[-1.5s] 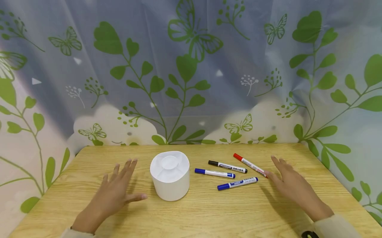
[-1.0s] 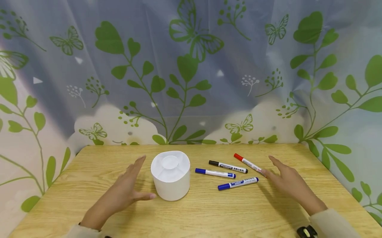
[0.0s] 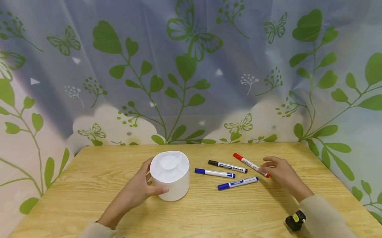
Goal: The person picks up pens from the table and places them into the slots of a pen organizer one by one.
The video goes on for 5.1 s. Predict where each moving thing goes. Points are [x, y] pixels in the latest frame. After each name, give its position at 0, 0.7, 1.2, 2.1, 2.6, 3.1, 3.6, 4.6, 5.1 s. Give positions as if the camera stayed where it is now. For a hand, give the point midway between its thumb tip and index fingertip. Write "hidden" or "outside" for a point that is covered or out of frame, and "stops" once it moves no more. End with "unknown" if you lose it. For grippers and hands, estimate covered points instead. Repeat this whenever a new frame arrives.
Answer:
red marker: [251, 165] [251, 165] [250, 163] [253, 159] [254, 153] [237, 145] [218, 142] [191, 155] [187, 160]
right hand: [257, 160] [255, 163] [255, 166] [257, 158] [257, 148] [245, 137] [229, 131] [197, 137] [193, 142]

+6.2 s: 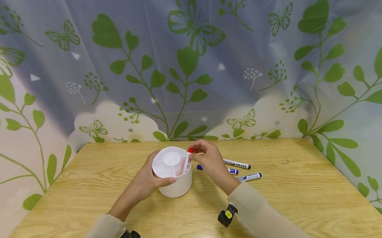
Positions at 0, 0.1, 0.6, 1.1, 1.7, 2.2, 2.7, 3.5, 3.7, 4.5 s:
red marker: [187, 163] [187, 163] [184, 170] stops
left hand: [171, 161] [171, 161] [169, 161] [165, 161] [162, 161] [164, 162] [165, 161] stops
right hand: [189, 151] [189, 151] [202, 150] [228, 153] [244, 164] [248, 168] [248, 173] [247, 179] [247, 179] [243, 171]

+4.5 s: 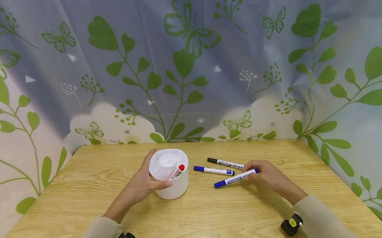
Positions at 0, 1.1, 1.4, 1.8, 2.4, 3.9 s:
blue marker: [236, 178] [228, 165] [224, 158] [215, 149] [200, 144] [185, 160]
right hand: [240, 172] [233, 152] [230, 144] [222, 134] [209, 129] [189, 145]

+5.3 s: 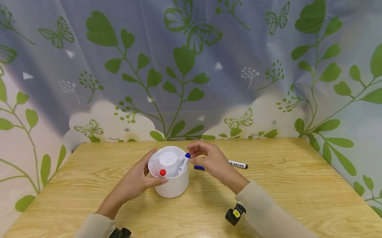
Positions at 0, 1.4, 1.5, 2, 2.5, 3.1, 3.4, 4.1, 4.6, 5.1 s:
blue marker: [184, 163] [178, 170] stops
blue marker: [201, 168] [201, 168] [201, 168] [215, 169] [214, 170] [215, 170] [214, 168] [215, 161] [215, 161] [212, 153]
right hand: [189, 153] [225, 161] [225, 161] [223, 166] [221, 169] [221, 170] [221, 166] [221, 154] [220, 146] [218, 136]

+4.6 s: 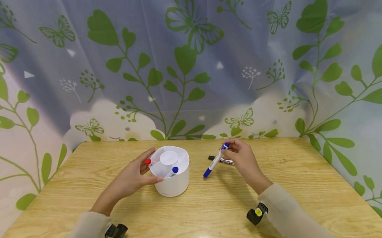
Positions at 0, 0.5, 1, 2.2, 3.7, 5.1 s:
blue marker: [216, 161] [213, 152] [205, 147] [187, 158] [177, 169] [177, 169]
right hand: [220, 146] [219, 136] [213, 131] [193, 142] [192, 154] [235, 156]

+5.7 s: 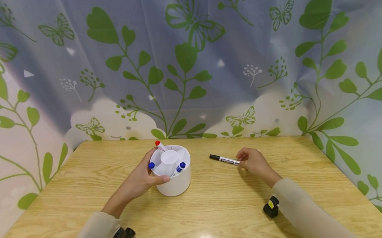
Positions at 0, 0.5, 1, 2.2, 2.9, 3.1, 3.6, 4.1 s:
black marker: [229, 161] [228, 162] [226, 157] [217, 149] [198, 146] [193, 149] [188, 155] [187, 159]
right hand: [236, 160] [234, 161] [231, 154] [223, 133] [210, 130] [205, 133] [196, 139] [191, 147]

